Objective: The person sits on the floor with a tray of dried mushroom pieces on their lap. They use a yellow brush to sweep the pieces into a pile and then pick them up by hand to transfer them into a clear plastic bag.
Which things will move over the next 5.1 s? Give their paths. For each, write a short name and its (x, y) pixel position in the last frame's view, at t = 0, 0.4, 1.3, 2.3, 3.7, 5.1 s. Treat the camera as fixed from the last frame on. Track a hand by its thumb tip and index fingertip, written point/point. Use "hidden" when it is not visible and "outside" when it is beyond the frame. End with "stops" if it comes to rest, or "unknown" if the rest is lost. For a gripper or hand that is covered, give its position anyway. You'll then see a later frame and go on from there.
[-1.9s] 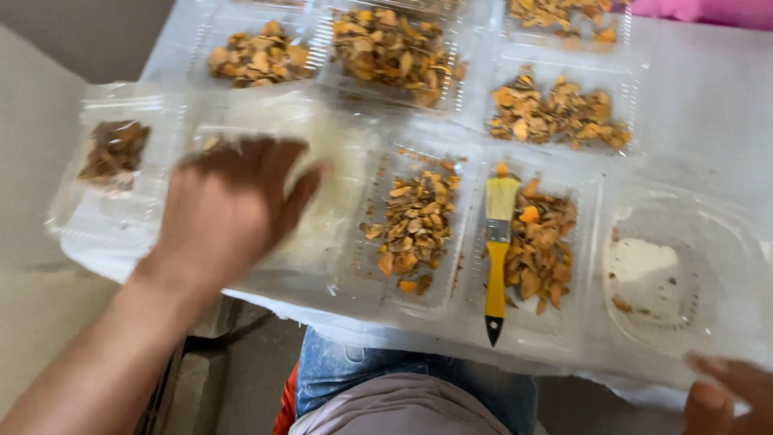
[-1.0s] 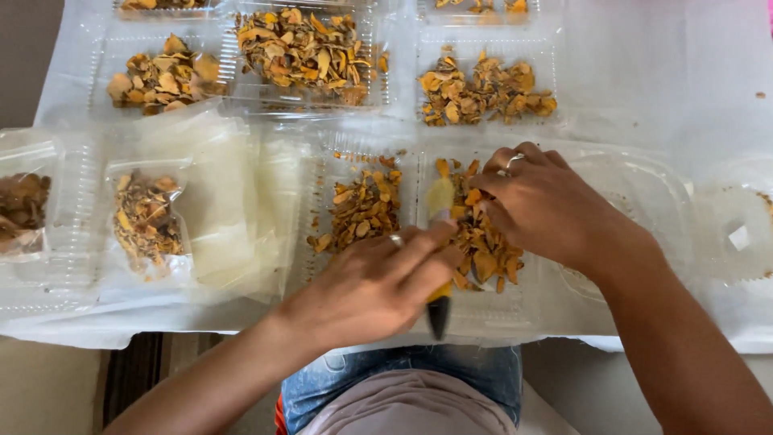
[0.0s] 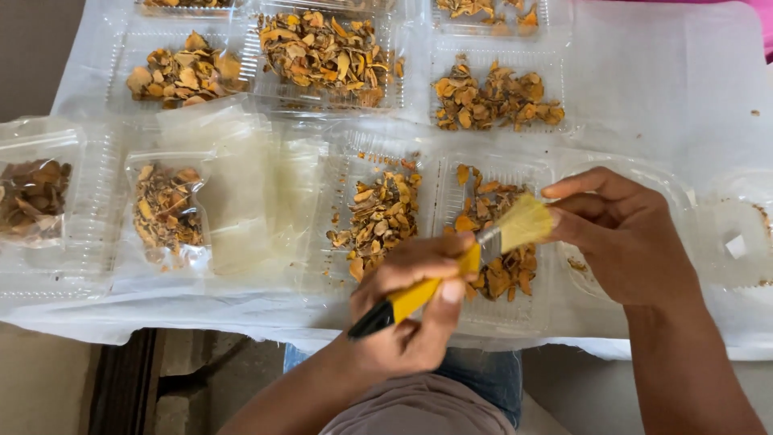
yellow paintbrush: (453, 266) (456, 270) (421, 272) (445, 284) (427, 297) (444, 308)
small orange dried piece: hidden (545, 222) hidden (605, 262) hidden hidden
broad brown dried slice: hidden hidden hidden (635, 236) (613, 270) hidden
left hand: (449, 287)/(448, 268) (475, 287)/(475, 272) (433, 289)/(428, 267) (457, 295)/(453, 281) (439, 300)/(435, 302) (453, 318)/(443, 319)
right hand: (552, 218)/(551, 202) (561, 230)/(551, 207) (524, 242)/(521, 243) (652, 244)/(665, 240) (665, 252)/(670, 245) (615, 271)/(619, 269)

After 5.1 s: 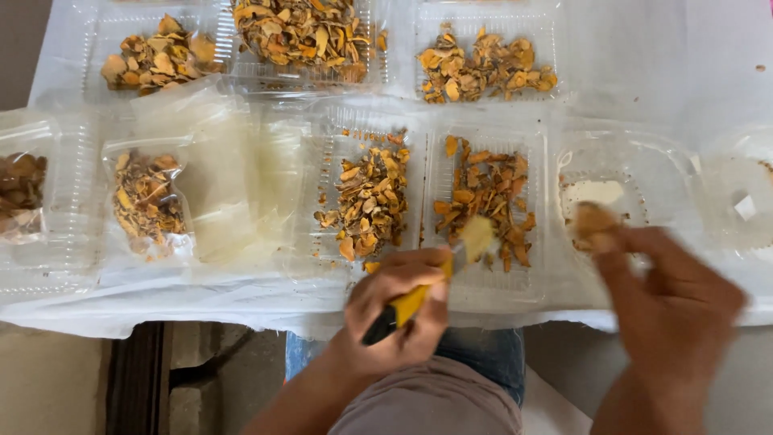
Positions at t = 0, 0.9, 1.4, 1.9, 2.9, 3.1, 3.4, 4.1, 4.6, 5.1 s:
yellow paintbrush: (429, 279) (441, 278) (374, 261) (371, 266) (394, 273) (390, 277) (393, 280) (386, 266) (364, 270) (407, 291)
small brown dried slice: hidden hidden hidden hidden hidden hidden (498, 231) (584, 241) (584, 241) hidden
left hand: (439, 289)/(429, 291) (423, 302)/(425, 297) (380, 279)/(375, 269) (377, 284)/(371, 267) (403, 288)/(397, 269) (397, 294)/(391, 275) (396, 301)/(395, 287) (396, 279)/(392, 265) (367, 285)/(359, 268) (421, 312)/(420, 308)
right hand: (610, 234)/(614, 232) (538, 233)/(531, 220) (632, 232)/(641, 223) (487, 235)/(481, 229) (573, 243)/(558, 227) (533, 238)/(503, 216) (518, 241)/(508, 230) (654, 236)/(667, 215) (464, 231)/(458, 215) (516, 229)/(514, 210)

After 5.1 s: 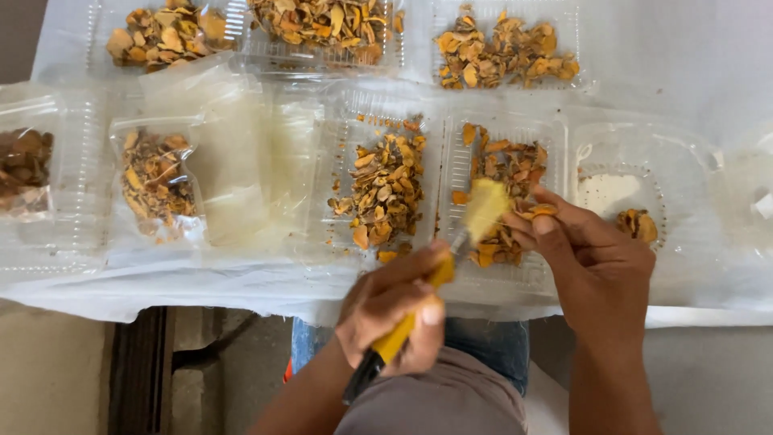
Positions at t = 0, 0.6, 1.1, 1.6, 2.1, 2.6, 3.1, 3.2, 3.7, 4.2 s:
yellow paintbrush: (429, 285) (402, 265) (415, 275) (463, 316) (416, 286) (409, 301) (430, 266) (420, 273) (399, 272) (449, 289)
tan dried slice: hidden hidden hidden hidden hidden (518, 235) (579, 240) (653, 233) hidden hidden
left hand: (443, 307)/(441, 303) (410, 280)/(404, 262) (423, 290)/(417, 275) (461, 335)/(458, 336) (423, 304)/(417, 283) (407, 325)/(406, 311) (431, 291)/(432, 276) (421, 286)/(418, 269) (400, 289)/(393, 270) (447, 313)/(442, 303)
right hand: (536, 226)/(534, 207) (567, 260)/(557, 243) (504, 246)/(508, 237) (544, 252)/(544, 242) (559, 278)/(532, 252) (537, 256)/(531, 241) (610, 254)/(608, 241) (668, 253)/(668, 239) (467, 257)/(460, 245) (513, 236)/(523, 219)

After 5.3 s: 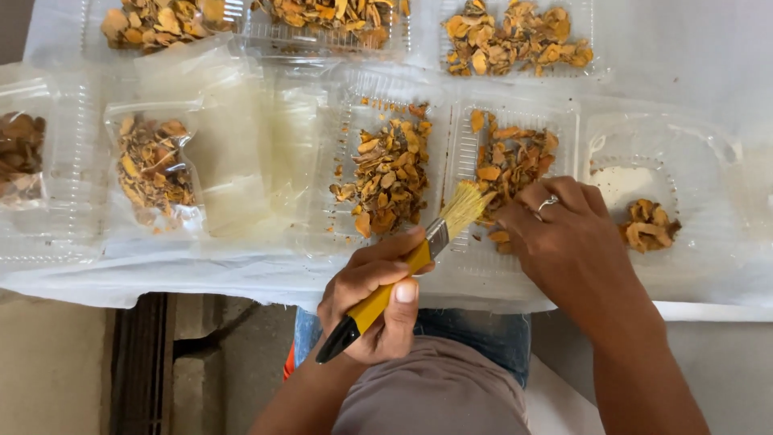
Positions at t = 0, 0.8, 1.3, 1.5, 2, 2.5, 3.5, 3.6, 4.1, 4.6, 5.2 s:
yellow paintbrush: (405, 271) (485, 277) (419, 271) (411, 273) (436, 263) (419, 261) (425, 269) (429, 288) (405, 266) (401, 270) (471, 283)
left hand: (409, 286)/(404, 269) (480, 309)/(476, 297) (425, 289)/(419, 268) (418, 288)/(413, 268) (447, 278)/(442, 270) (429, 276)/(419, 257) (440, 287)/(433, 282) (440, 312)/(438, 293) (415, 280)/(408, 263) (408, 285)/(402, 266) (466, 298)/(466, 298)
right hand: (518, 223)/(503, 213) (580, 213)/(587, 209) (538, 228)/(531, 213) (503, 225)/(498, 212) (561, 215)/(568, 205) (693, 233)/(689, 207) (544, 230)/(546, 220) (546, 227)/(550, 215) (671, 228)/(679, 213) (501, 230)/(491, 217) (553, 230)/(559, 218)

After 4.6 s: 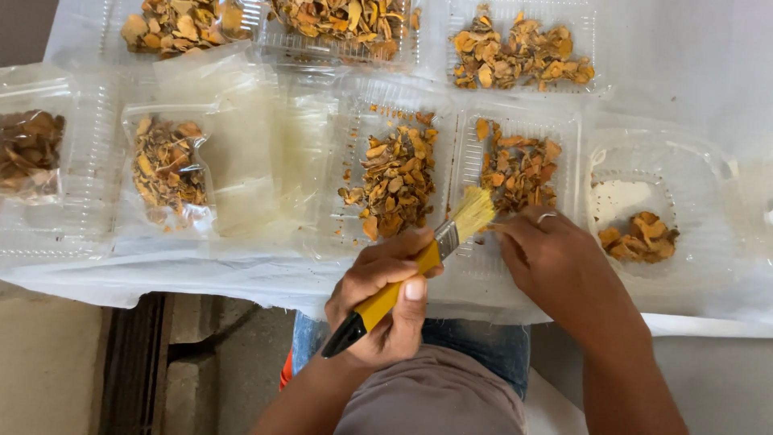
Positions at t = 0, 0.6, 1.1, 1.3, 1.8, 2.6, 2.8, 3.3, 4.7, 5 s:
yellow paintbrush: (411, 271) (477, 287) (407, 267) (401, 269) (441, 272) (394, 265) (385, 261) (455, 275) (423, 264) (434, 283)
left hand: (417, 286)/(411, 268) (471, 302)/(472, 301) (415, 285)/(407, 265) (410, 285)/(403, 267) (447, 287)/(445, 273) (396, 281)/(384, 266) (388, 278)/(379, 265) (461, 293)/(458, 282) (430, 283)/(425, 264) (437, 314)/(440, 304)
right hand: (505, 238)/(496, 225) (556, 238)/(562, 227) (545, 233)/(531, 203) (496, 213)/(488, 199) (578, 203)/(574, 199) (539, 207)/(525, 182) (502, 199)/(505, 190) (534, 203)/(538, 198) (533, 224)/(531, 210) (547, 234)/(549, 226)

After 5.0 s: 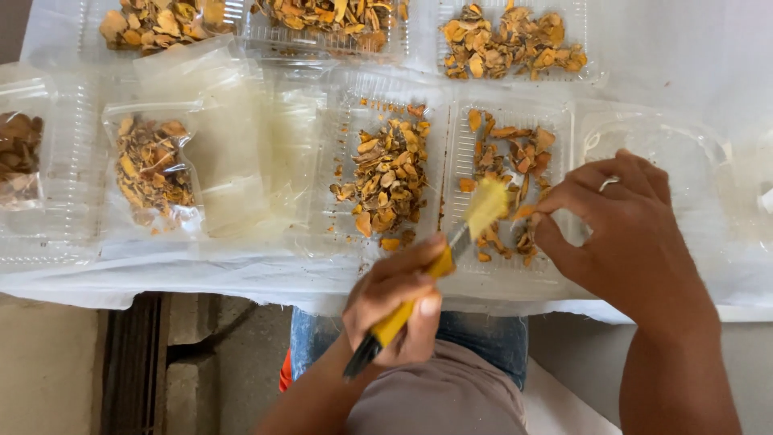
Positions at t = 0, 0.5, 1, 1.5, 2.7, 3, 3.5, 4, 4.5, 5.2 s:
yellow paintbrush: (428, 275) (459, 274) (429, 273) (428, 271) (410, 278) (464, 283) (443, 283) (424, 276) (466, 287) (418, 263)
thin orange dried slice: (527, 211) (562, 201) hidden hidden hidden hidden hidden hidden hidden hidden
left hand: (431, 306)/(434, 296) (462, 290)/(464, 297) (445, 287)/(434, 270) (441, 285)/(434, 279) (422, 294)/(414, 274) (470, 304)/(464, 296) (456, 287)/(456, 290) (440, 285)/(432, 271) (460, 310)/(458, 298) (427, 274)/(418, 258)
right hand: (541, 222)/(543, 214) (587, 210)/(592, 202) (547, 219)/(539, 202) (520, 217)/(518, 207) (499, 238)/(504, 236) (518, 232)/(522, 207) (651, 225)/(669, 202) (546, 248)/(532, 235) (546, 233)/(549, 224) (611, 228)/(628, 225)

